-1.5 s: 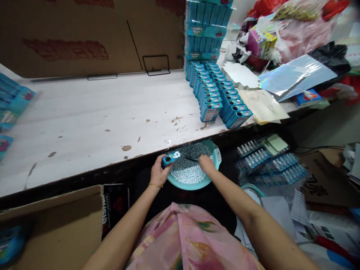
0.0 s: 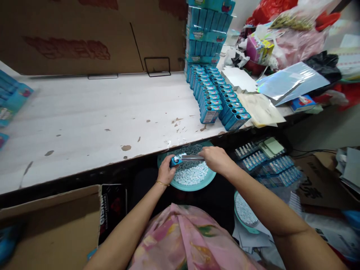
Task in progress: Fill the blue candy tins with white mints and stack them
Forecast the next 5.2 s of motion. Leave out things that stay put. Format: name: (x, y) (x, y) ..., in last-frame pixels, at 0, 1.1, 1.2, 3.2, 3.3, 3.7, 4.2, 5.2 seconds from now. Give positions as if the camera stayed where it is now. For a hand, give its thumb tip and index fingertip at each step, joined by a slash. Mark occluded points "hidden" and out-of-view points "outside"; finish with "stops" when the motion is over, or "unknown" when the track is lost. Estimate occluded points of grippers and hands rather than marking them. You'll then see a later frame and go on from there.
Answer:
narrow metal scoop: (192, 157) (192, 161) (189, 159) (189, 162) (189, 162) (190, 161) (192, 168) (197, 157)
blue candy tin: (178, 160) (172, 160) (175, 161) (170, 161) (174, 162) (175, 164) (167, 161) (176, 165)
left hand: (177, 164)/(176, 156) (172, 165)/(170, 156) (175, 166)/(174, 157) (171, 166)/(167, 158) (173, 167)/(172, 159) (173, 170)/(173, 160) (164, 166)/(163, 158) (168, 171)/(171, 161)
right hand: (205, 157)/(202, 159) (203, 163)/(196, 161) (202, 158)/(195, 160) (200, 163)/(194, 162) unknown

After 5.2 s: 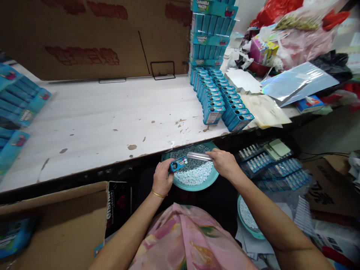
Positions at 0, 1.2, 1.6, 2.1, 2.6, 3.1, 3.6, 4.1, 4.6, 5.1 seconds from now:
narrow metal scoop: (200, 157) (204, 157) (195, 164) (194, 165) (199, 164) (191, 164) (193, 165) (195, 157) (200, 154) (189, 171)
blue candy tin: (179, 164) (216, 121) stops
blue candy tin: (99, 250) (99, 250) (99, 250) (94, 258) (131, 211) (162, 209) (173, 165) (187, 164) (183, 161) (174, 162)
left hand: (171, 170)/(174, 160) (153, 134)/(143, 123) (58, 209)/(38, 207) (107, 255)/(107, 237) (141, 213)/(142, 196) (143, 237)/(169, 196) (178, 176)/(170, 154) (187, 173)/(184, 153) (185, 170)/(178, 152) (180, 169)/(169, 153)
right hand: (213, 157)/(205, 154) (209, 164)/(206, 161) (198, 171)/(199, 166) (196, 172)/(198, 168) (203, 169)/(200, 166) (196, 169)/(194, 171) (201, 168)/(196, 167) (206, 156)/(200, 156) (210, 156)/(205, 156) (195, 173)/(191, 174)

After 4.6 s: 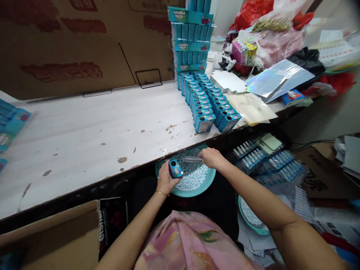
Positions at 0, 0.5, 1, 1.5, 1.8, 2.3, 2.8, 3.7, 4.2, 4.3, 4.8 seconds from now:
narrow metal scoop: (193, 159) (185, 177) (189, 163) (183, 161) (193, 163) (188, 177) (185, 163) (189, 167) (189, 176) (191, 171) (181, 165)
blue candy tin: (175, 169) (167, 171) (175, 170) (178, 171) (167, 171) (165, 172) (176, 171) (168, 170) (164, 171) (165, 172) (176, 172)
left hand: (180, 177)/(171, 160) (174, 177)/(161, 161) (180, 177)/(170, 160) (182, 178)/(173, 161) (175, 177)/(162, 162) (173, 178)/(159, 162) (181, 177)/(171, 160) (176, 177)/(163, 161) (173, 178)/(158, 162) (173, 178)/(159, 162) (182, 178)/(171, 162)
right hand: (203, 159)/(199, 160) (191, 177)/(187, 179) (200, 162)/(195, 164) (191, 159)/(189, 158) (203, 164)/(198, 164) (197, 176)/(190, 177) (198, 161)/(192, 163) (199, 167)/(195, 168) (198, 175)/(192, 175) (200, 172)/(194, 171) (189, 162)/(187, 162)

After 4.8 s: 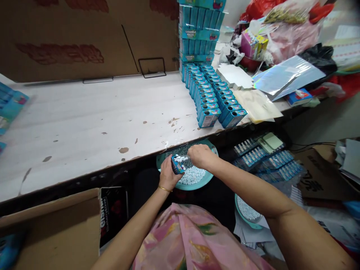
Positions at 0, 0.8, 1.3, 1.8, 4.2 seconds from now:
narrow metal scoop: (183, 158) (195, 161) (191, 166) (195, 163) (199, 168)
left hand: (182, 172)/(173, 155) (178, 172)/(164, 155) (187, 165)/(167, 147) (192, 167)/(176, 153) unknown
right hand: (192, 156)/(189, 156) (205, 162)/(199, 161) (201, 167)/(196, 165) (202, 165)/(199, 166) (208, 168)/(200, 167)

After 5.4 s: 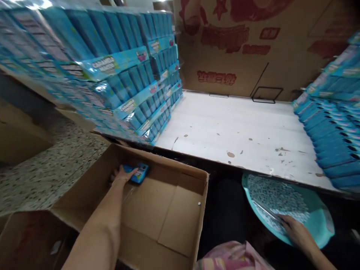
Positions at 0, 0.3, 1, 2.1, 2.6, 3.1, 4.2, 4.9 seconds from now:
narrow metal scoop: (268, 212) (272, 213) (263, 215) (276, 204) (284, 206) hidden (301, 201) (289, 199)
blue candy tin: (127, 170) (141, 171) (148, 188) (248, 247) (254, 230) (261, 215) (274, 193) (268, 185)
blue candy tin: (140, 173) (150, 178) (165, 196) stops
left hand: (137, 169)/(121, 166) (148, 174)/(136, 166) (157, 193)/(143, 175) (242, 255)/(243, 231) (256, 257)/(261, 220) (265, 211)/(254, 200) (273, 197)/(276, 188) (271, 192)/(265, 180)
right hand: (280, 220)/(274, 217) (279, 217)/(273, 215) (276, 225)/(274, 231) (287, 217)/(280, 209) (298, 216)/(288, 209) unknown

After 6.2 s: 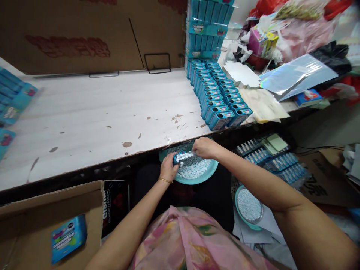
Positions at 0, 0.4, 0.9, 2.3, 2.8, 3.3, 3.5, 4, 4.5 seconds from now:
narrow metal scoop: (186, 155) (194, 153) (188, 163) (197, 157) (187, 167) (194, 156) (189, 157) (190, 157) (200, 153)
blue candy tin: (178, 158) (177, 156) (169, 156) (175, 158) (171, 157) (172, 156) (176, 157) stops
left hand: (178, 163)/(178, 154) (178, 161)/(176, 153) (172, 161)/(167, 153) (175, 163)/(173, 155) (173, 162)/(169, 154) (174, 162)/(171, 153) (177, 162)/(176, 154) (176, 164)/(177, 155) (176, 165)/(173, 156)
right hand: (197, 152)/(193, 153) (206, 152)/(201, 154) (195, 166)/(191, 167) (208, 156)/(202, 157) (196, 169)/(190, 169) (207, 161)/(198, 159) (203, 158)/(195, 158) (202, 155)/(196, 158) (215, 154)/(206, 153)

